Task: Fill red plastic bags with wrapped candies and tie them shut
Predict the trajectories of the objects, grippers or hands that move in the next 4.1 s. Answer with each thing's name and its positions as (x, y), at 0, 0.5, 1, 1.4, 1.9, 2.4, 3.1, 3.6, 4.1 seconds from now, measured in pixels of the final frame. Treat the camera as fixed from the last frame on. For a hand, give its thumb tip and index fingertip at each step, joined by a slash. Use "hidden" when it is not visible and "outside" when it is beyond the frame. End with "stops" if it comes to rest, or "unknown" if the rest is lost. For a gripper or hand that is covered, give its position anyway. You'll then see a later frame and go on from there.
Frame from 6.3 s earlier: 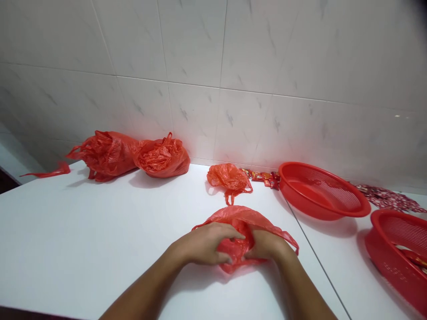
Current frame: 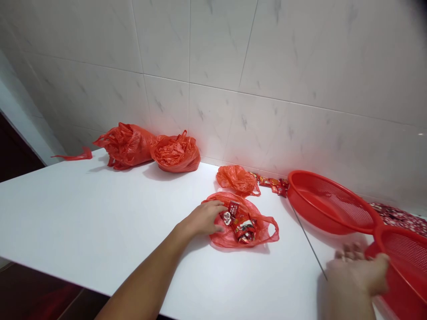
red plastic bag: (239, 222) (238, 222) (237, 205) (237, 204) (254, 204) (257, 215) (260, 207) (249, 217) (261, 202)
bunch of wrapped candies: (240, 225) (241, 223) (244, 214) (219, 208) hidden hidden hidden hidden hidden
left hand: (221, 229)/(230, 212) (206, 206)/(209, 201) (206, 185)/(201, 183) (202, 181)/(196, 182) (256, 170)/(259, 168) (270, 192)/(275, 184) (262, 184)/(259, 181) (261, 176)/(268, 188) (259, 180)/(257, 188)
right hand: (363, 239)/(351, 233) (269, 226)/(270, 220) (277, 194)/(278, 202) (265, 184)/(265, 188) (262, 193)/(260, 168) (256, 186)/(269, 202) (264, 185)/(262, 204) (266, 193)/(251, 185) (268, 187)/(258, 186)

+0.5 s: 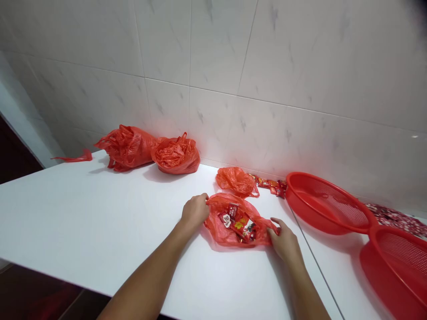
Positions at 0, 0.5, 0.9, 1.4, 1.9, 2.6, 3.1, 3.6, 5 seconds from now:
red plastic bag: (238, 223) (236, 206) (237, 204) (253, 204) (255, 214) (258, 207) (248, 217) (260, 203) hidden
bunch of wrapped candies: (240, 224) (243, 214) (220, 208) hidden hidden hidden hidden hidden hidden
left hand: (206, 207)/(209, 202) (207, 186)/(201, 184) (203, 182)/(196, 183) (255, 172)/(258, 170) (268, 193)/(273, 185) (260, 185)/(258, 182) (260, 177)/(266, 189) (257, 181)/(256, 189) unknown
right hand: (268, 227)/(269, 221) (275, 195)/(276, 202) (263, 185)/(263, 189) (261, 194)/(258, 169) (254, 186)/(267, 202) (262, 185)/(261, 204) (265, 193)/(250, 186) (266, 188)/(257, 187) (243, 203)/(242, 201)

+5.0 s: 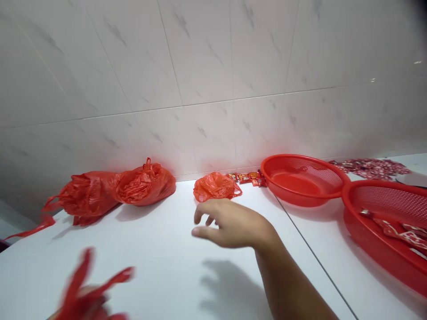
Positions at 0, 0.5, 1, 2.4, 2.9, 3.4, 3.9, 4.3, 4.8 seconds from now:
red plastic bag: (216, 188) (209, 190) (200, 205) (197, 215) (220, 208) (211, 206) (213, 210) (216, 212) (232, 215)
crumpled red plastic bag: hidden hidden (202, 193) (191, 189) stops
right hand: (191, 233)/(197, 227) (218, 210)/(219, 202) (225, 199)/(221, 193) (221, 227)/(211, 229) (255, 209)/(245, 197) (241, 221)/(243, 227) (247, 204)/(248, 222) (244, 211)/(243, 213) (234, 223)/(238, 206)

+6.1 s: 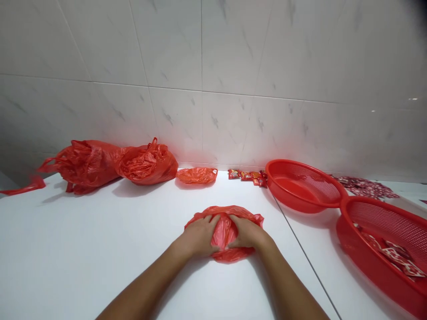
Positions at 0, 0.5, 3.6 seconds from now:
red plastic bag: (225, 233) (223, 240) (223, 250)
red plastic colander basket: (386, 247) (386, 247) (230, 188)
bunch of wrapped candies: (395, 257) (395, 257) (232, 204)
left hand: (220, 249)/(222, 217) (212, 260)/(218, 216) (202, 258)/(214, 218)
right hand: (226, 249)/(223, 214) (236, 268)/(225, 222) (253, 212)/(250, 209)

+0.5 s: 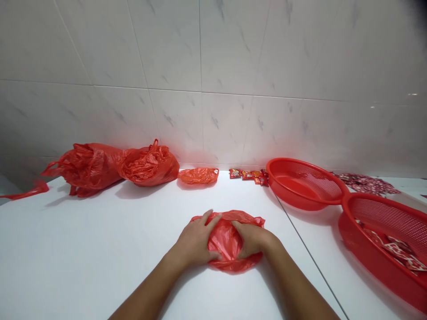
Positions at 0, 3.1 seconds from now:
red plastic bag: (227, 240) (226, 250)
red plastic colander basket: (387, 244) (232, 188)
bunch of wrapped candies: (396, 251) (235, 204)
left hand: (216, 260)/(221, 216) (206, 258)/(217, 218)
right hand: (240, 267)/(228, 222) (256, 212)/(252, 208)

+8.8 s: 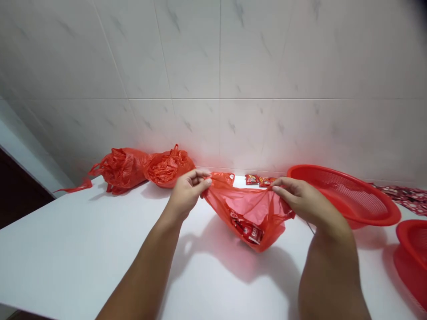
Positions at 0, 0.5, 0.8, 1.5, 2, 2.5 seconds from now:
red plastic bag: (248, 214) (236, 214) (252, 217) (241, 226) (239, 237) (235, 233)
bunch of wrapped candies: (247, 228) (255, 228) (260, 227) hidden hidden hidden
left hand: (214, 182)/(210, 179) (194, 166)/(191, 167) (205, 168)/(202, 165) (235, 188)/(238, 180) (242, 202)/(248, 183) (230, 188)/(230, 197)
right hand: (271, 187)/(270, 193) (288, 209)/(299, 214) (278, 189)/(291, 203) (240, 215)/(236, 182) (232, 199)/(254, 220) (237, 183)/(230, 207)

